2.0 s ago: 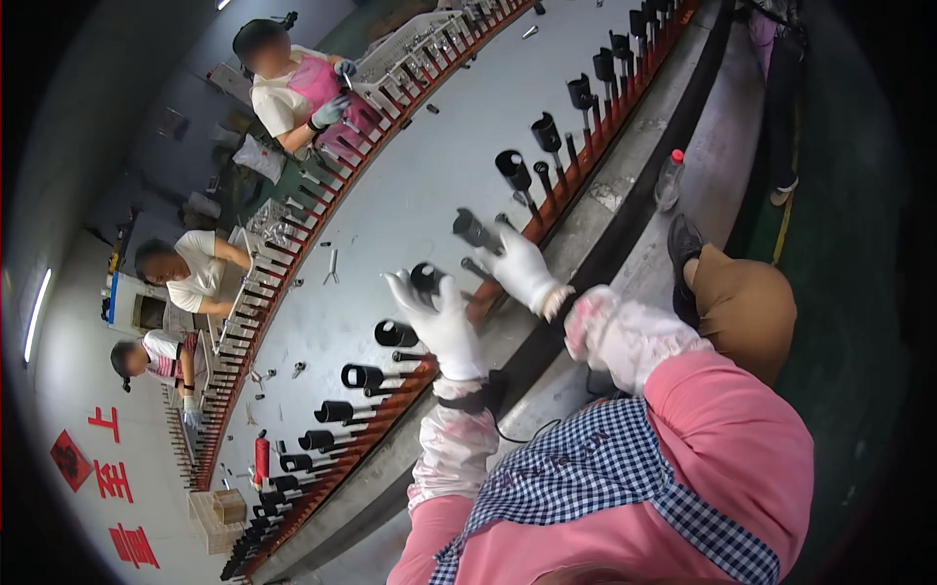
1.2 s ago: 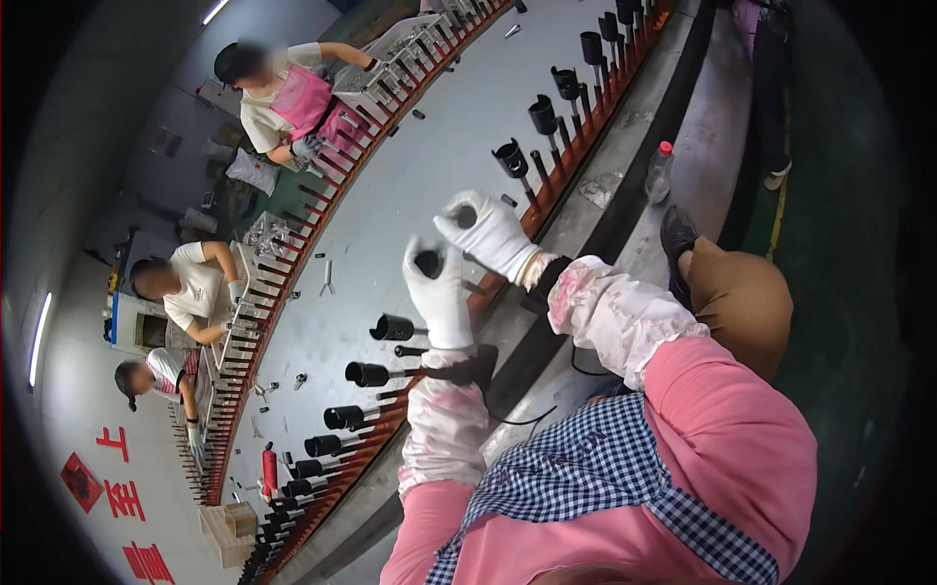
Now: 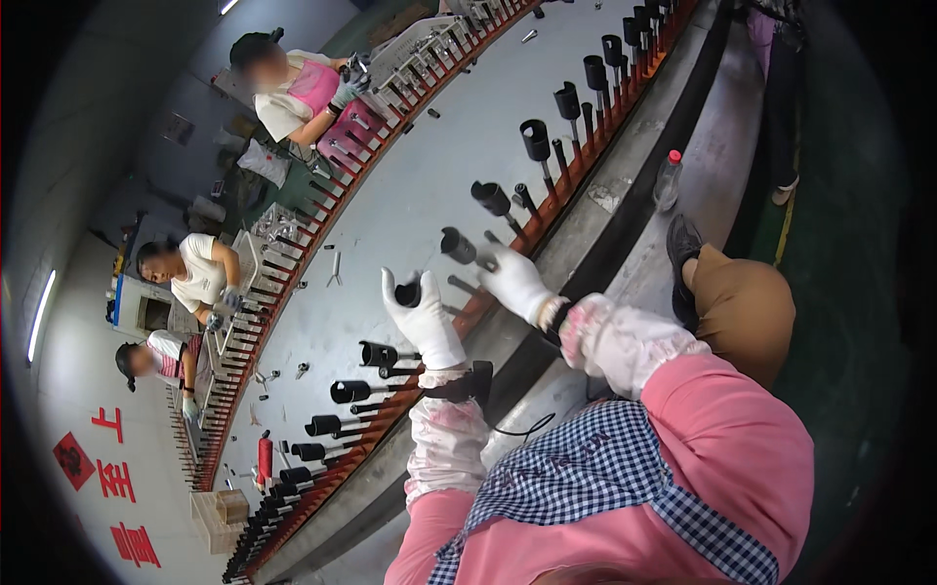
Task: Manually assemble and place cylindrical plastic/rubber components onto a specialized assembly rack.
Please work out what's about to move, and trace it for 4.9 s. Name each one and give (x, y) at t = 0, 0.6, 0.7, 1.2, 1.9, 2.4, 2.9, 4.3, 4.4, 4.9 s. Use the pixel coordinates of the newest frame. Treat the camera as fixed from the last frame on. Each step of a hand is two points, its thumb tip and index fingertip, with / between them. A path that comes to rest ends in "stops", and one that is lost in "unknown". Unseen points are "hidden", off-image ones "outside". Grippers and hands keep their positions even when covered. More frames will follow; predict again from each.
black cylindrical sleeve: (457, 246) (450, 250) (450, 250) (409, 300) (409, 306) (409, 306) hidden hidden hidden hidden
black cylindrical sleeve: (490, 197) (495, 181) (489, 193) (463, 244) (463, 244) (463, 244) hidden hidden hidden hidden
black cylindrical sleeve: (536, 139) (536, 139) (536, 139) (536, 139) (491, 203) (440, 275) (440, 275) hidden hidden hidden
black cylindrical sleeve: hidden hidden hidden (546, 148) (546, 148) (546, 148) (446, 264) hidden hidden hidden
black cylindrical sleeve: hidden hidden hidden (571, 115) (571, 115) (571, 115) (481, 222) (418, 301) (418, 301) hidden
black cylindrical sleeve: hidden hidden hidden hidden hidden hidden hidden (493, 189) (491, 215) (482, 221)
black cylindrical sleeve: hidden hidden hidden hidden hidden hidden hidden (537, 162) (537, 162) (512, 165)
left hand: (434, 278)/(390, 270) (474, 290)/(424, 275) (463, 263)/(416, 251) (419, 286)/(404, 283) (471, 294)/(429, 285) (454, 326)/(432, 323) (451, 262)/(422, 256) (488, 305)/(443, 291) (472, 272)/(422, 263) (491, 331)/(451, 319)
right hand: (481, 259)/(489, 249) (470, 181)/(484, 172) (466, 193)/(480, 184) (474, 260)/(478, 255) (468, 211)/(479, 199) (523, 216)/(537, 193) (467, 232)/(474, 226) (470, 198)/(482, 186) (483, 225)/(493, 215) (487, 172)/(503, 147)

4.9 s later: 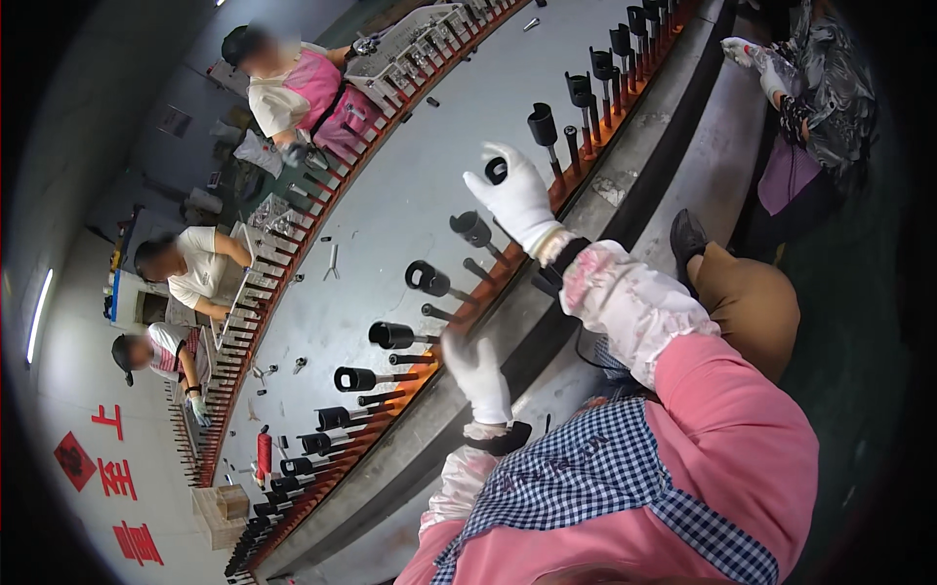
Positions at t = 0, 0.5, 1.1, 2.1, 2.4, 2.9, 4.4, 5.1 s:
black cylindrical sleeve: (470, 228) (408, 293) (366, 364) hidden hidden hidden hidden hidden
black cylindrical sleeve: (498, 170) (444, 242) (397, 318) hidden hidden hidden hidden hidden
black cylindrical sleeve: hidden hidden (482, 198) (373, 299) (363, 326) (333, 379) hidden hidden
black cylindrical sleeve: hidden hidden (520, 154) (419, 239) (419, 272) (366, 332) hidden hidden
left hand: (481, 342)/(439, 330) (419, 271)/(408, 274) (437, 366)/(403, 361) (402, 277)/(368, 273) (386, 299)/(358, 298) (438, 326)/(391, 308) (416, 357)/(388, 347) (431, 332)/(401, 320)
right hand: (474, 176)/(491, 149) (427, 248)/(434, 235) (479, 215)/(500, 175) (396, 251)/(412, 230) (409, 286)/(419, 271) (416, 207)/(436, 174) (498, 257)/(509, 235) (506, 265)/(512, 249)

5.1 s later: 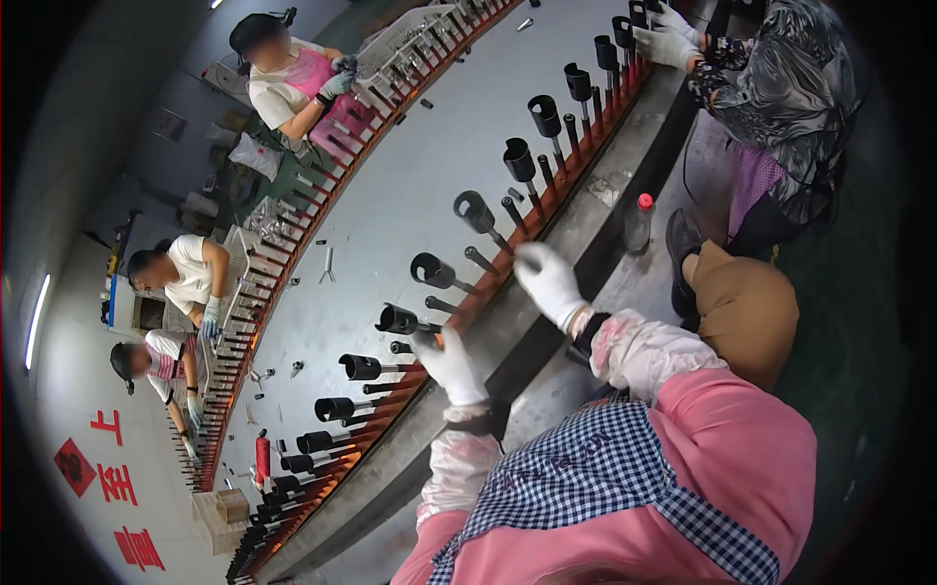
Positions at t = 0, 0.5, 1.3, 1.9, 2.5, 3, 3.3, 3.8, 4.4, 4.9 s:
black cylindrical sleeve: hidden hidden hidden (493, 169) (404, 297) (332, 408) (332, 408) hidden hidden hidden
black cylindrical sleeve: hidden hidden hidden (543, 127) (439, 247) (360, 359) (342, 400) hidden hidden hidden
left hand: (447, 325)/(419, 315) (447, 253)/(404, 243) (452, 245)/(413, 237) (490, 255)/(440, 235) (421, 281)/(403, 279) (376, 342)/(360, 340) (377, 412)/(355, 410) (369, 352)/(347, 352) (396, 321)/(363, 327) (422, 234)/(384, 245)
right hand: (514, 263)/(518, 249) (484, 239)/(488, 228) (520, 230)/(524, 215) (471, 171)/(488, 157) (419, 256)/(436, 237) (468, 212)/(485, 171) (404, 251)/(420, 239) (455, 348)/(448, 321) (505, 272)/(492, 253) (495, 215)/(485, 200)

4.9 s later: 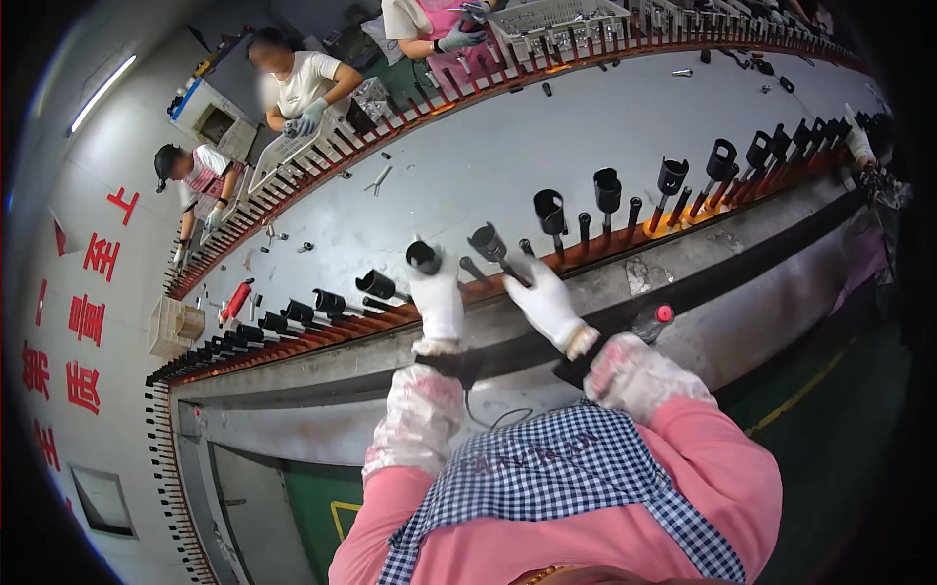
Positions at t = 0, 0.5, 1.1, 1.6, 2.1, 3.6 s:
left hand: (449, 252)/(419, 239) (498, 210)/(455, 186) (567, 188)/(530, 159) (637, 195)/(627, 151) (574, 165)/(563, 167) (429, 174)/(415, 166)
right hand: (506, 277)/(510, 258) (517, 223)/(529, 202) (599, 197)/(606, 182) (647, 111)/(654, 112) (583, 128)/(590, 128) (443, 151)/(459, 142)

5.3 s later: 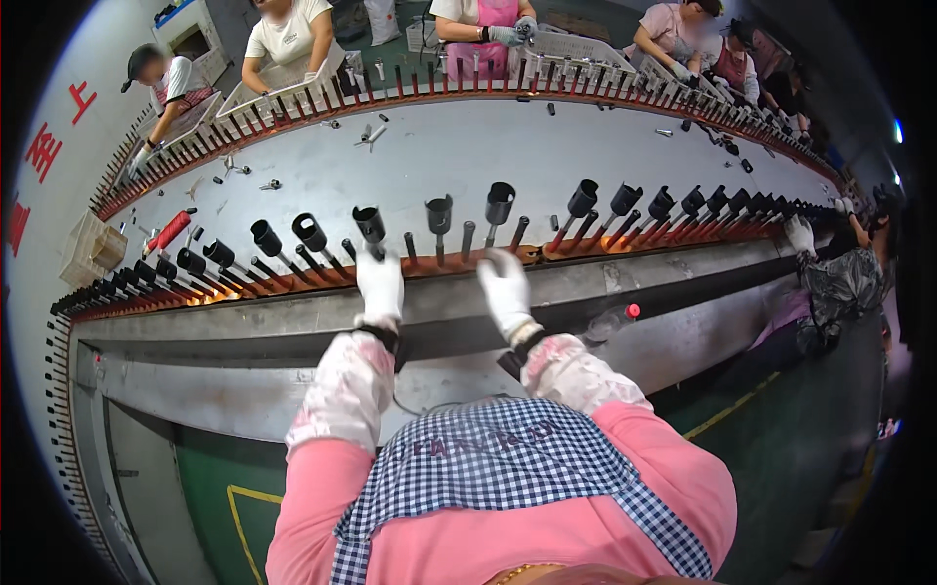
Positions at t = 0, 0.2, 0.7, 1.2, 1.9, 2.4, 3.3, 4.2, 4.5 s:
black cylindrical sleeve: hidden (443, 207) (399, 206) (367, 224) hidden hidden hidden hidden hidden
black cylindrical sleeve: hidden (540, 197) (498, 199) (460, 213) hidden hidden hidden hidden hidden
left hand: (389, 249)/(380, 236) (421, 261)/(402, 233) (419, 202)/(406, 197) (494, 254)/(472, 223) (446, 236)/(430, 221) (527, 202)/(492, 168) (589, 251)/(569, 224) (633, 220)/(625, 205) (678, 228)/(668, 203)
right hand: (479, 257)/(488, 246) (524, 204)/(562, 186) (473, 192)/(488, 193) (561, 211)/(582, 195) (526, 259)/(529, 246) (541, 208)/(548, 194) (673, 227)/(686, 221) (673, 232)/(669, 224) (706, 193)/(715, 186)

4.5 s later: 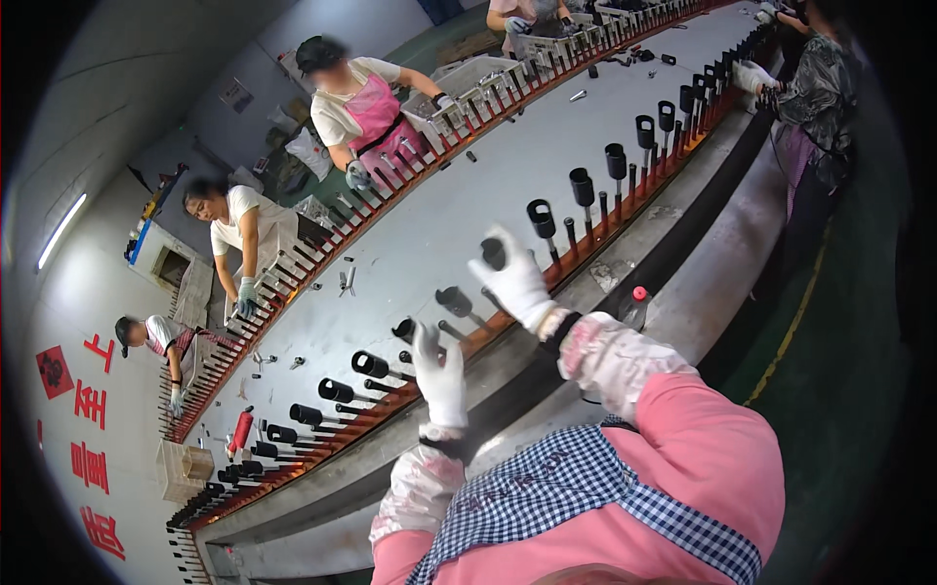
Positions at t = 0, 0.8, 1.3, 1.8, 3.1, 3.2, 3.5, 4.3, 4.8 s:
black cylindrical sleeve: (542, 219) (549, 199) (554, 213) (539, 215) hidden hidden hidden hidden hidden
left hand: (453, 347)/(425, 327) (521, 251)/(482, 238) (509, 239)/(487, 235) (584, 198)/(540, 186) (668, 186)/(642, 172) (676, 183)/(652, 168) (662, 112)/(631, 100) (672, 93)/(651, 86) (701, 78)/(678, 67)
right hand: (479, 263)/(497, 231) (529, 205)/(534, 196) (546, 228)/(547, 207) (586, 161)/(593, 149) (666, 99)/(672, 86) (659, 92)/(666, 78) (663, 115)/(660, 116) (697, 106)/(692, 100) (690, 71)/(688, 70)

